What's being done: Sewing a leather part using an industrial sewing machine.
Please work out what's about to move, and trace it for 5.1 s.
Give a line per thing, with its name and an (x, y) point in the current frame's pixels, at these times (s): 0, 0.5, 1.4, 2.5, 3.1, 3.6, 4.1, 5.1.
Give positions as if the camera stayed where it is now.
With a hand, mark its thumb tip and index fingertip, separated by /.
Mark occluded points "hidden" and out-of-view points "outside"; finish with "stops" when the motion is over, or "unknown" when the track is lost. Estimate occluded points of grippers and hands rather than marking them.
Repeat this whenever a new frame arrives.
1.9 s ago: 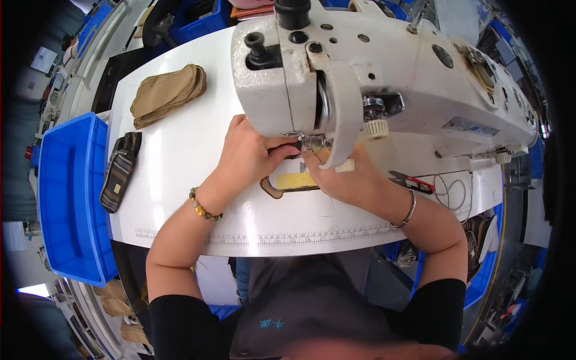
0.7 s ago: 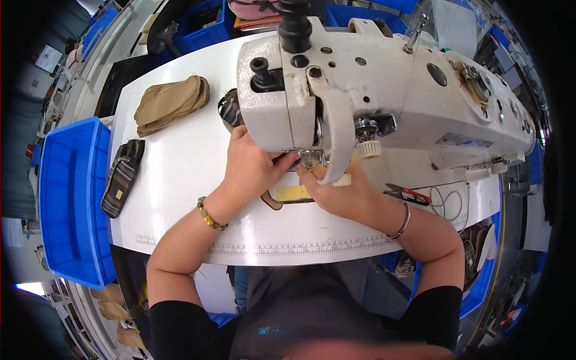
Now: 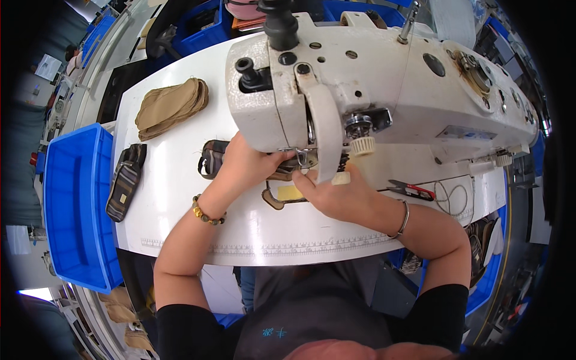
striped pouch with tan lining: (243, 160) (242, 157) (242, 163) (243, 162) (247, 160) (256, 165) (248, 169) (251, 175)
left hand: (290, 154)/(289, 140) (282, 185)/(294, 167) (283, 175)/(297, 161) (291, 180)/(290, 176) (279, 178)/(284, 168) (272, 151)/(265, 154) (282, 172)/(288, 169) (284, 169)/(295, 164)
right hand: (317, 182)/(302, 171) (314, 187)/(306, 172) (320, 182)/(310, 166) (311, 171)/(306, 160) (319, 168)/(319, 167) (317, 174)/(319, 177) (317, 174)/(321, 178) (314, 184)/(313, 178)

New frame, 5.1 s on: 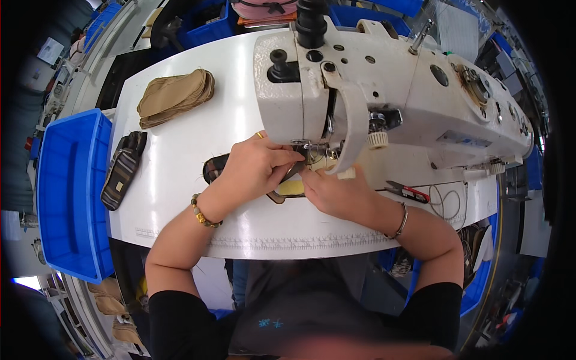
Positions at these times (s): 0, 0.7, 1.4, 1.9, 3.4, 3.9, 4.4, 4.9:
striped pouch with tan lining: (252, 169) (250, 167) (252, 174) (265, 186) (280, 199) (281, 198) (282, 193) (279, 192)
left hand: (285, 165)/(296, 160) (284, 164)/(294, 155) (284, 171)/(296, 163) (283, 171)/(292, 161) (291, 176)/(294, 166) (294, 174)/(275, 172) (282, 184)/(287, 173) (275, 182)/(288, 170)
right hand: (313, 182)/(312, 176) (308, 175)/(308, 168) (310, 178)/(300, 165) (314, 176)/(305, 162) (316, 180)/(313, 172) (304, 193)/(301, 189) (306, 203)/(305, 196) (300, 227)/(299, 218)

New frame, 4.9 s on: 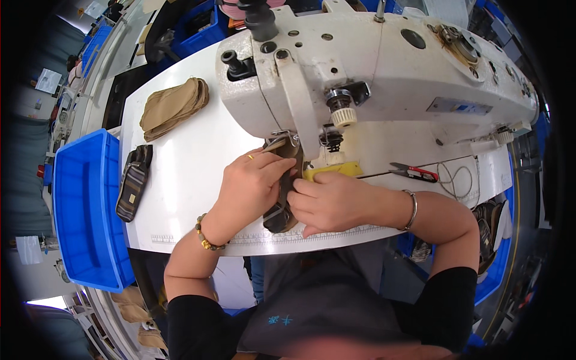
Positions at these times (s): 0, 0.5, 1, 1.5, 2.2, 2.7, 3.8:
striped pouch with tan lining: (283, 186) (288, 183) (289, 179) (292, 167) (289, 162) (274, 152) (269, 145)
left hand: (278, 177)/(289, 164) (292, 198)/(304, 179) (291, 179)/(302, 168) (290, 190)/(304, 180) (290, 165)/(302, 152) (284, 192)/(298, 172) (295, 177)/(301, 168)
right hand: (307, 219)/(305, 210) (319, 223)/(319, 211) (314, 208)/(313, 196) (315, 221)/(318, 213) (313, 191)/(316, 188) (318, 200)/(316, 188) (316, 200)/(309, 188)

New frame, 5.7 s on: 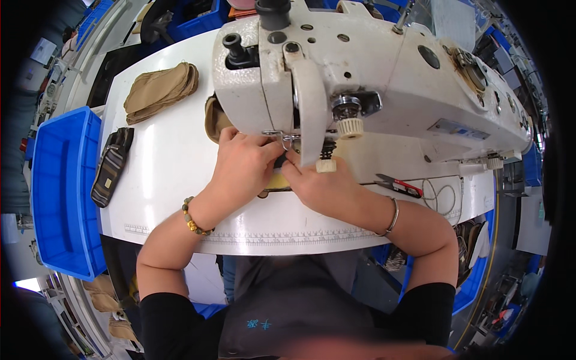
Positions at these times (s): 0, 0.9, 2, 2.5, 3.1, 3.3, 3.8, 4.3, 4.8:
striped pouch with tan lining: (229, 124) (233, 121) (232, 128) (232, 127) (231, 129) (231, 131) (232, 140) (230, 138) (278, 210)
left hand: (268, 160)/(280, 155) (270, 165)/(283, 147) (276, 165)/(283, 152) (269, 159)/(278, 148) (271, 168)/(278, 159) (272, 168)/(279, 159) (273, 169)/(280, 158) (266, 162)/(275, 143) (296, 252)/(308, 251)
right hand: (301, 174)/(295, 167) (301, 171)/(293, 161) (308, 172)/(303, 165) (299, 155)/(297, 152) (296, 159)/(299, 158) (299, 161)/(300, 155) (305, 167)/(297, 153) (306, 165)/(298, 151) (317, 218)/(313, 201)

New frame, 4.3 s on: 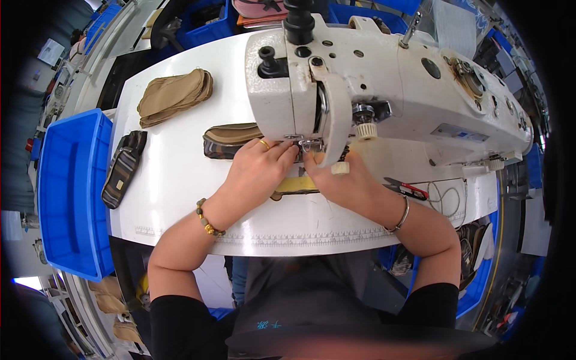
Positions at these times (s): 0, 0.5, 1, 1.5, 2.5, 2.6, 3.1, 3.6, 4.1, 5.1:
striped pouch with tan lining: (243, 142) (292, 211) hidden hidden hidden hidden hidden hidden hidden hidden
tan oval fabric panel: (174, 94) (174, 94) (174, 94) (173, 90) (251, 164) stops
dark striped pouch with label: (122, 169) (122, 169) (122, 169) (122, 169) (123, 166) (126, 162) (283, 237) (284, 250) (295, 244) (294, 250)
left hand: (279, 166)/(287, 147) (308, 252)/(319, 251) (189, 155)/(187, 145) (184, 95)/(181, 91) (127, 162)/(116, 159) (130, 167)/(122, 163) (287, 217)/(281, 230) (285, 204)/(274, 223) (302, 244)/(288, 237) (303, 260)/(306, 255)
right hand: (316, 170)/(308, 156) (328, 219)/(324, 203) (477, 282)/(492, 276) (363, 204)/(355, 199) (302, 210)/(293, 177) (302, 208)/(292, 177) (303, 237)/(286, 217) (306, 258)/(303, 247) (302, 237)/(308, 234) (299, 244)/(308, 238)

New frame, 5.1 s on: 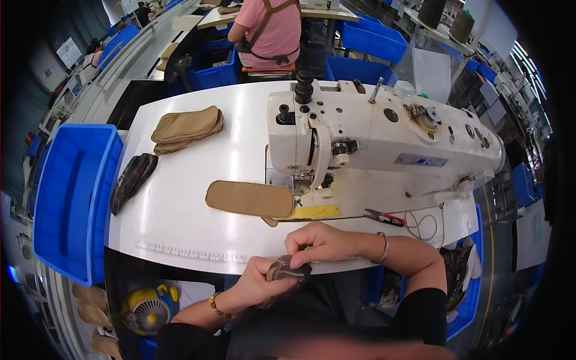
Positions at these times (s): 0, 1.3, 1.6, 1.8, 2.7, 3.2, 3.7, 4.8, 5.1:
tan oval fabric panel: (249, 199) (249, 199) (249, 196) (251, 201) (245, 209) stops
dark striped pouch with label: (286, 273) (266, 283) (244, 240) (250, 220) (242, 216) stops
left hand: (294, 282)/(297, 277) (261, 270)/(266, 270) (278, 223)/(272, 216) (293, 207)/(286, 205) (281, 202)/(281, 199) (281, 196)/(281, 194) (281, 198)/(279, 197) stops
right hand: (291, 265)/(299, 261) (287, 283)/(293, 284) (286, 232)/(281, 214) (289, 231)/(288, 216) (302, 236)/(293, 223) (296, 222)/(290, 213) (297, 225)/(289, 214) (302, 235)/(292, 222) (300, 234)/(293, 221)

